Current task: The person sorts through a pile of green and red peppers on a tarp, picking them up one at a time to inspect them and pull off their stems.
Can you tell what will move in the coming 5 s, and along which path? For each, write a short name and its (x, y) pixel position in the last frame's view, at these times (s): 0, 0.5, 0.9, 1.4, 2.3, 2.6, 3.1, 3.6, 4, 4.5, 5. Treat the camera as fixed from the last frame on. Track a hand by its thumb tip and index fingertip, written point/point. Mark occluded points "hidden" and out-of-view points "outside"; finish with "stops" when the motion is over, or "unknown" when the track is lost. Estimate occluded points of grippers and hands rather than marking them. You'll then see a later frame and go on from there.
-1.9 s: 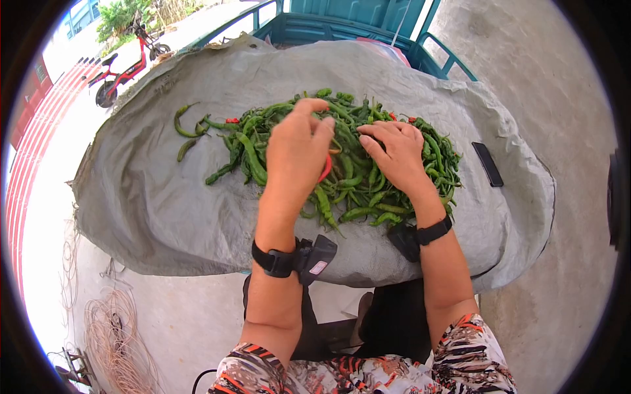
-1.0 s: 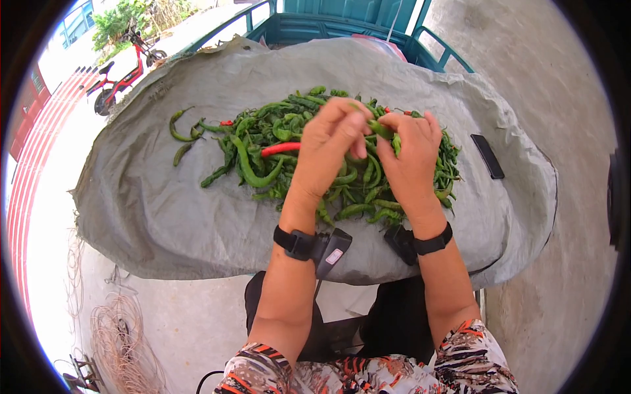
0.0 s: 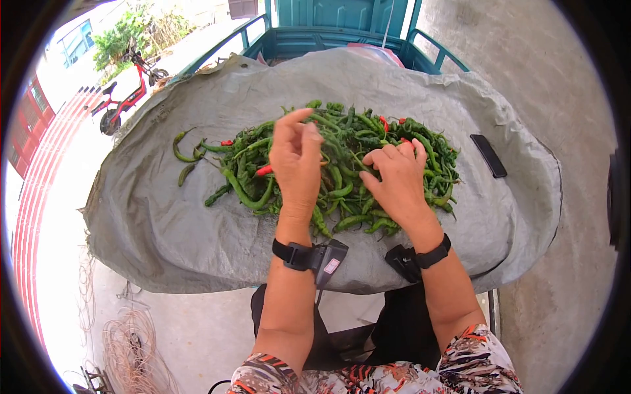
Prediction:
long green pepper: hidden (366, 160) (331, 139) hidden hidden hidden hidden hidden hidden hidden hidden
light green pepper: hidden hidden hidden (391, 153) (307, 123) hidden hidden hidden hidden hidden hidden
green pepper: hidden hidden hidden hidden hidden hidden (396, 144) (299, 105) hidden hidden hidden
long slender green pepper: hidden hidden hidden hidden hidden hidden hidden hidden (394, 146) (376, 140) (244, 129)
left hand: (312, 128)/(307, 111) (355, 139)/(353, 151) (264, 121)/(285, 125) (286, 124)/(275, 107) (266, 120)/(284, 112) (272, 121)/(238, 110) (364, 153)/(359, 122) (317, 119)/(311, 104) (311, 120)/(264, 93) (367, 147)/(369, 119) (268, 130)/(226, 130)
right hand: (370, 175)/(372, 164) (364, 174)/(370, 161) (370, 169)/(370, 158) (390, 161)/(398, 147) (406, 146)/(412, 130) (376, 163)/(372, 151) (401, 140)/(398, 131) (385, 151)/(386, 138) (405, 140)/(404, 133) (409, 149)/(395, 133) (370, 164)/(361, 155)

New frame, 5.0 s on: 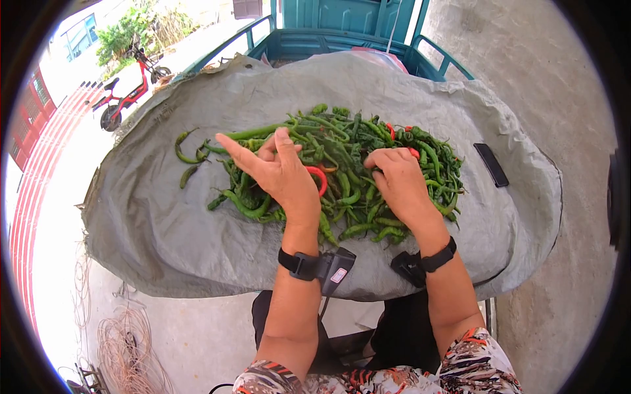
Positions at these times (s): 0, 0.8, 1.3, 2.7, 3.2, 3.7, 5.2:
long slender green pepper: (251, 132) (190, 158) stops
stubby wrinkled green pepper: hidden hidden hidden hidden (388, 170) (397, 152) hidden
left hand: (277, 134)/(233, 132) (379, 158)/(376, 131) (305, 128)/(279, 112) (386, 182)/(387, 177) (296, 129)/(281, 109) (375, 155)/(377, 128) (381, 157)/(381, 150)
right hand: (378, 172)/(369, 163) (401, 150)/(403, 145) (416, 162)/(419, 159) (399, 164)/(394, 159) (390, 179)/(390, 159) (397, 163)/(406, 144) (432, 146)/(425, 139)

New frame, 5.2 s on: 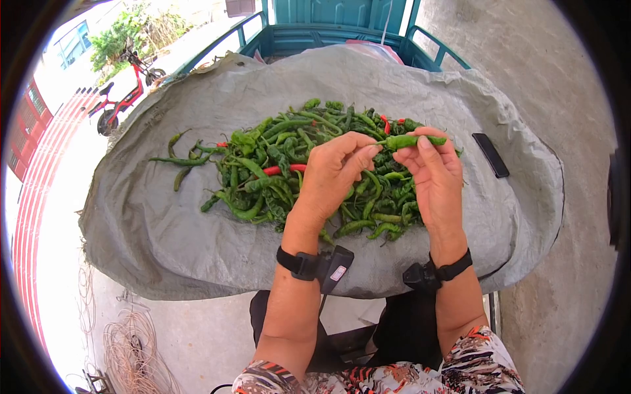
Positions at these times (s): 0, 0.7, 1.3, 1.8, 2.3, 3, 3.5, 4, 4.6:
straight green pepper: (410, 142) (254, 178) stops
hooked green pepper: hidden hidden hidden hidden (392, 143) (268, 103) (236, 136) stops
long curled light green pepper: hidden hidden hidden hidden hidden hidden (408, 180) (394, 162) (364, 170)
left hand: (374, 151)/(373, 144) (309, 126)/(305, 115) (366, 145)/(363, 141) (274, 128)/(252, 118) (369, 151)/(367, 136) (272, 123)/(246, 122) (360, 142)/(358, 127) (360, 135)/(361, 134) (327, 124)/(325, 117)
right hand: (426, 138)/(419, 131) (375, 163)/(372, 147) (429, 137)/(404, 135) (401, 178)/(397, 167) (399, 154)/(403, 141) (384, 177)/(385, 166) (416, 146)/(417, 139) (419, 143)/(416, 136) (398, 157)/(395, 148)

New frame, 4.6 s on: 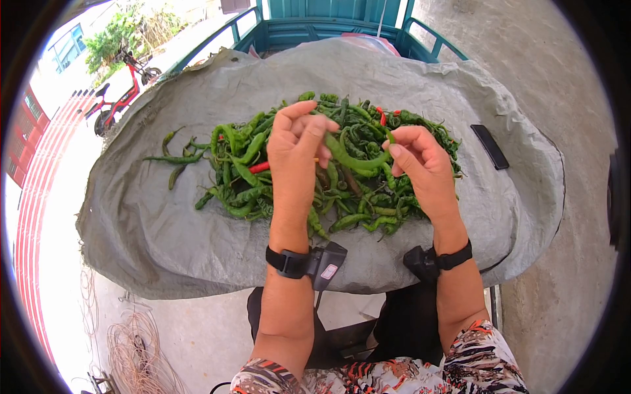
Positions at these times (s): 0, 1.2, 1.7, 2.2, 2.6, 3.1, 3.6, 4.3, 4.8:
long curled light green pepper: (357, 163) (255, 149) stops
small curved green pepper: hidden (401, 133) (394, 133) (232, 100) hidden hidden hidden hidden hidden
long curved green pepper: hidden hidden hidden hidden (417, 121) (394, 145) (327, 141) (247, 142) hidden
brownish green pepper: (351, 181) (351, 181) (351, 181) (351, 181) (351, 181) (351, 181) (351, 181) (412, 133) (297, 130)
left hand: (318, 116)/(316, 109) (371, 157)/(368, 147) (376, 162)/(374, 159) (262, 119)/(250, 111) (341, 125)/(340, 108) (349, 127)/(358, 131) (259, 121)/(235, 108) (372, 148)/(369, 148) (252, 127)/(247, 121)
right hand: (392, 149)/(390, 139) (410, 134)/(404, 118) (404, 134)/(399, 117) (370, 182)/(362, 163) (418, 137)/(422, 113) (403, 144)/(394, 122) (361, 191)/(361, 161) (410, 138)/(403, 123) (360, 188)/(357, 163)

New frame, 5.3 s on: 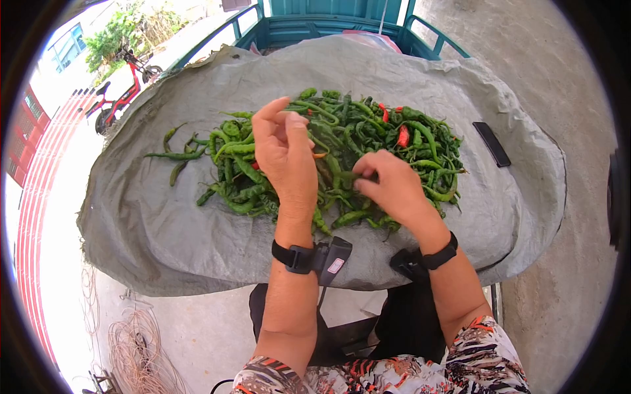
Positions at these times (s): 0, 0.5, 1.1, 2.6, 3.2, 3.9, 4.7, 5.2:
long pointed green pepper: (348, 175) (419, 131) (288, 69) hidden (238, 134) stops
wrinkled dark green pepper: hidden hidden hidden hidden hidden hidden (384, 137) (392, 157)
left hand: (295, 116)/(287, 100) (375, 145)/(368, 136) (273, 113)/(262, 105) (261, 115)/(243, 108) (351, 125)/(352, 131) (250, 120)/(206, 126) (375, 152)/(375, 131) (334, 121)/(325, 100)
right hand: (364, 182)/(362, 167) (417, 128)/(411, 124) (382, 158)/(381, 138) (395, 176)/(395, 162) (378, 160)/(381, 139) (372, 173)/(377, 167) (419, 133)/(409, 132) (428, 137)/(434, 121)

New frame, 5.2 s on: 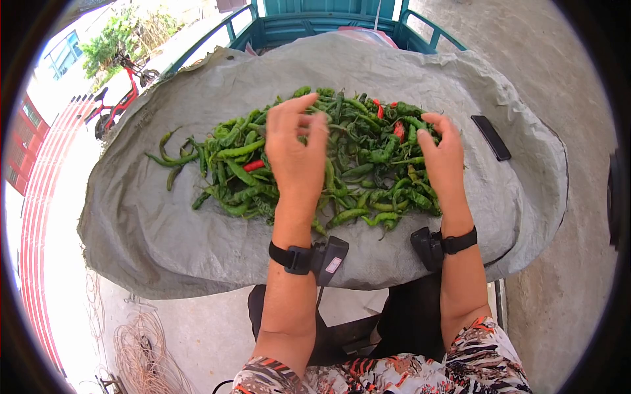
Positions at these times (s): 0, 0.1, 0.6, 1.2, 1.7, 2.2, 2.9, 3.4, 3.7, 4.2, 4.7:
long hooked green pepper: (422, 125) (419, 127) (416, 107) (399, 123) (385, 158) stops
left hand: (323, 119)/(314, 98) (292, 116)/(289, 107) (349, 131)/(347, 116) (335, 119)/(336, 115) (349, 144)/(347, 134) (351, 137)/(347, 129) (358, 131)/(360, 145) (369, 142)/(378, 153) (380, 151)/(378, 160) (373, 157)/(359, 159) (381, 153)/(366, 159)
right hand: (423, 132)/(429, 116) (417, 141)/(422, 123) (444, 118)/(437, 106) (447, 118)/(438, 107) (411, 134)/(413, 116) (419, 135)/(421, 119) (396, 143)/(390, 124) (397, 142)/(397, 121) (393, 147)/(392, 124) (437, 140)/(445, 121) (440, 147)/(444, 133)

